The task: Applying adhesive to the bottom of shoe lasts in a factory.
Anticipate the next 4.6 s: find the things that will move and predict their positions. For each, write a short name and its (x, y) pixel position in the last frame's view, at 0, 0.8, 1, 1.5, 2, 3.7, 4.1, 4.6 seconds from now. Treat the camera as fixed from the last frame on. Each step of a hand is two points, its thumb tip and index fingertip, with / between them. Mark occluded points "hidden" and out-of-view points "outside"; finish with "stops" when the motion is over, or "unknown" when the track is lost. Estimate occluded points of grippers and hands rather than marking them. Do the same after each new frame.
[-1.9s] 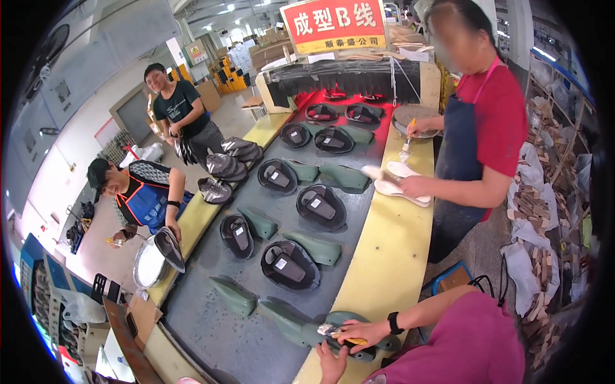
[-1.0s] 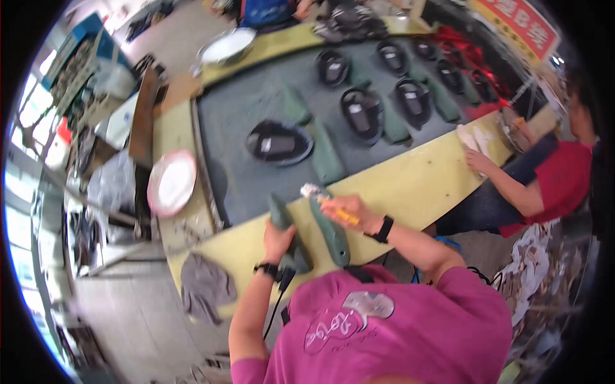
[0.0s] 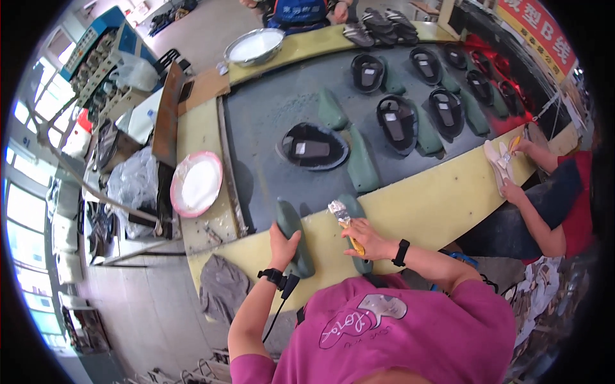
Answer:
yellow-handled glue brush: (347, 227) (343, 218) (341, 220) (342, 220) (344, 217) (361, 187) (359, 191) (329, 196)
green shoe last: (294, 238) (272, 185) (268, 174) (259, 123) (267, 117) stops
green shoe last: (357, 230) (357, 230) (357, 230) (357, 230) (357, 230) (290, 198) (273, 181) (286, 179)
left hand: (300, 237)/(278, 223) (293, 221)/(286, 201) (287, 207)/(273, 187) (269, 150)/(258, 134) (282, 170)/(270, 158) (291, 197)/(290, 190) (260, 173)/(256, 171) (254, 261)/(258, 261)
right hand: (347, 250)/(345, 236) (349, 243)/(339, 232) (349, 246)/(338, 234) (350, 250)/(341, 241) (350, 245)/(346, 236) (359, 205)/(355, 202) (345, 205)/(342, 206) (323, 224)/(320, 213)

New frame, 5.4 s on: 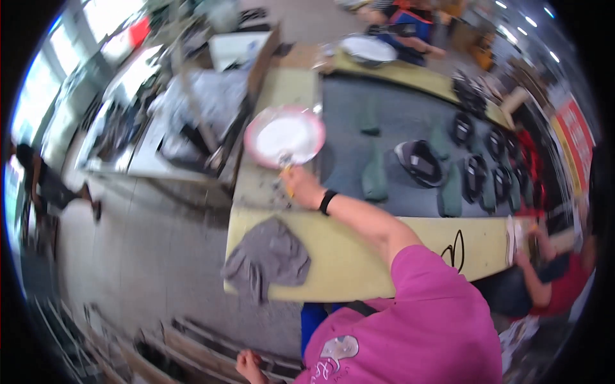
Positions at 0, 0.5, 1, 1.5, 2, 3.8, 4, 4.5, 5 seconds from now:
green shoe last: hidden hidden hidden hidden (195, 368) (346, 254) (335, 268) (321, 242) (363, 232)
green shoe last: hidden hidden hidden hidden (173, 357) (388, 246) (380, 242) (385, 261) (403, 251)
left hand: (248, 348)/(252, 350) (266, 362)/(267, 359) (201, 366)/(200, 365) (172, 362)/(173, 361) (195, 367)/(197, 370) (345, 267)/(335, 248) (336, 274)/(328, 261) (321, 252)/(305, 239) (372, 255)/(351, 240)
right hand: (292, 184)/(290, 178) (298, 182)/(282, 171) (180, 344)/(177, 343) (174, 363)/(168, 361) (179, 357)/(178, 351) (354, 282)/(345, 258) (364, 273)/(359, 245) (416, 239)/(407, 232) (420, 220)/(415, 211)

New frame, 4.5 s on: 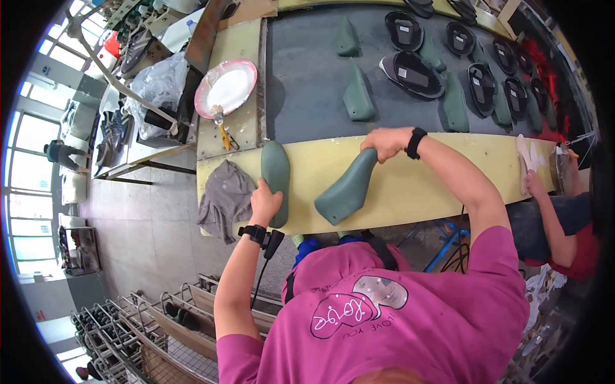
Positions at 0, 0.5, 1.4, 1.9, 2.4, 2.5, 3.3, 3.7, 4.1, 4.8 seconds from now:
green shoe last: (275, 180) (312, 162) (312, 177) (311, 186) stops
green shoe last: (348, 190) (376, 176) hidden hidden (373, 167) (373, 167) (373, 167) (384, 165) hidden hidden
green shoe last: hidden hidden hidden hidden (194, 306) (188, 295) (325, 189) (353, 168) (373, 170) (373, 170)
left hand: (277, 190)/(262, 180) (328, 185)/(306, 173) (201, 320)/(204, 323) (203, 323)/(207, 325) (205, 318)/(208, 316) (199, 315)/(204, 310) (330, 219)/(329, 205) (369, 194)/(351, 182) (292, 216)/(291, 207) (185, 312)/(199, 324)
right hand: (381, 160)/(369, 154) (387, 137)/(380, 128) (193, 305)/(194, 303) (209, 277)/(212, 274) (209, 293)/(186, 291) (211, 286)/(182, 287) (341, 194)/(339, 174) (384, 183)/(380, 173) (267, 201)/(259, 192) (217, 292)/(217, 289)

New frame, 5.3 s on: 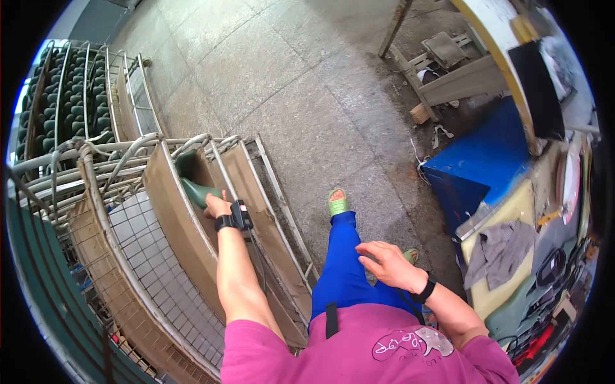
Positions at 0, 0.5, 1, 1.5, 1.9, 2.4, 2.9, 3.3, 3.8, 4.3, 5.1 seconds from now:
yellow-handled glue brush: (551, 218) (551, 218) (551, 218) (551, 218) (545, 202) (569, 297) (544, 327) (532, 329) (537, 317) (539, 314) (538, 322)
green shoe last: (507, 301) (507, 301) (507, 301) (507, 301) (507, 301) (507, 301) (507, 301) (507, 301) (507, 301) (507, 301) (513, 290)
green shoe last: (200, 194) (515, 358) (519, 375) hidden (531, 323) (553, 334) (546, 350) (561, 285) (564, 266) (580, 244) (575, 258)
left hand: (207, 193)/(212, 197) (430, 335)/(430, 310) (509, 327)/(533, 323) (518, 316)/(537, 302) (522, 291)/(515, 266) (528, 295)/(527, 278) (540, 307)/(537, 295) (554, 249)/(551, 239) (530, 255)/(547, 237) (555, 229)/(564, 218) (502, 292)/(513, 262)
right hand: (364, 260)/(361, 250) (460, 325)/(463, 279) (500, 344)/(498, 329) (538, 286)/(531, 283) (537, 208)/(536, 193) (561, 294)/(563, 285) (544, 322)/(540, 318) (527, 329)/(528, 326) (531, 320)/(534, 316) stops

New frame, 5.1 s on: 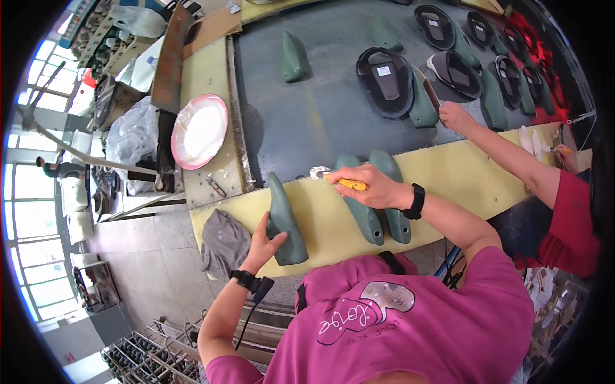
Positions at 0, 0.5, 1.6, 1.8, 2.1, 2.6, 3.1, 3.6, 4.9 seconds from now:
yellow-handled glue brush: (338, 179) (335, 150) (388, 169) (374, 170) (357, 177) (349, 185) stops
green shoe last: (284, 223) (304, 206) (341, 113) stops
green shoe last: (361, 206) (361, 206) (361, 206) (351, 195) (338, 203) (322, 200) (322, 199) (323, 198) (287, 207)
left hand: (287, 234)/(269, 210) (307, 213)/(306, 193) (349, 197)/(331, 181) (365, 212)/(336, 186) (333, 218)/(322, 190) (330, 189)/(309, 179) (330, 189)/(310, 178) (332, 196)/(309, 186) (293, 204)/(280, 193)
right hand: (337, 188)/(334, 182) (336, 161)/(331, 159) (378, 202)/(378, 186) (367, 197)/(367, 181) (353, 199)/(350, 182) (347, 205)/(341, 190) (348, 206)/(343, 191) (345, 202)/(341, 188) (343, 198)/(341, 190)

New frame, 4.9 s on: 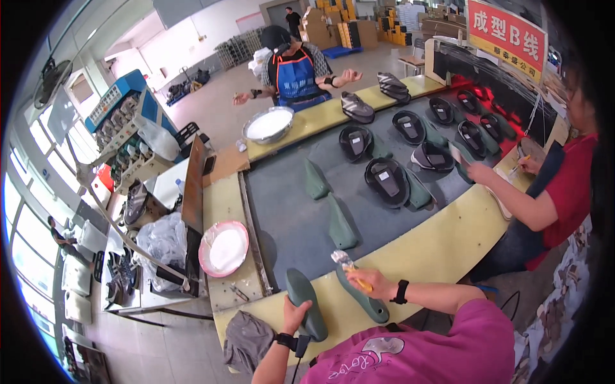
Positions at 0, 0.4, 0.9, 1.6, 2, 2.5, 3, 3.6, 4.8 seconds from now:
yellow-handled glue brush: (352, 271) (340, 252) (354, 273) (346, 271) (348, 273) (355, 285) (351, 275) (365, 253) (361, 250)
green shoe last: (362, 292) (362, 292) (362, 292) (362, 292) (362, 292) (362, 292) (362, 292) (360, 271) (311, 274)
green shoe last: (306, 303) (316, 298) (308, 299) (302, 282) (286, 251) (270, 210) (272, 202) stops
left hand: (310, 302)/(297, 295) (321, 303)/(308, 285) (315, 298)/(303, 286) (320, 314)/(304, 290) (302, 277)/(285, 260) (282, 227)/(266, 215) (296, 238)/(282, 229) (359, 273)/(340, 260) (313, 269)/(307, 258)
right hand: (351, 285)/(349, 279) (344, 254)/(339, 256) (356, 285)/(354, 281) (353, 287)/(345, 281) (356, 292)/(347, 282) (362, 302)/(353, 294) (355, 292)/(349, 282) (370, 258)/(365, 256) (361, 252)/(358, 252)

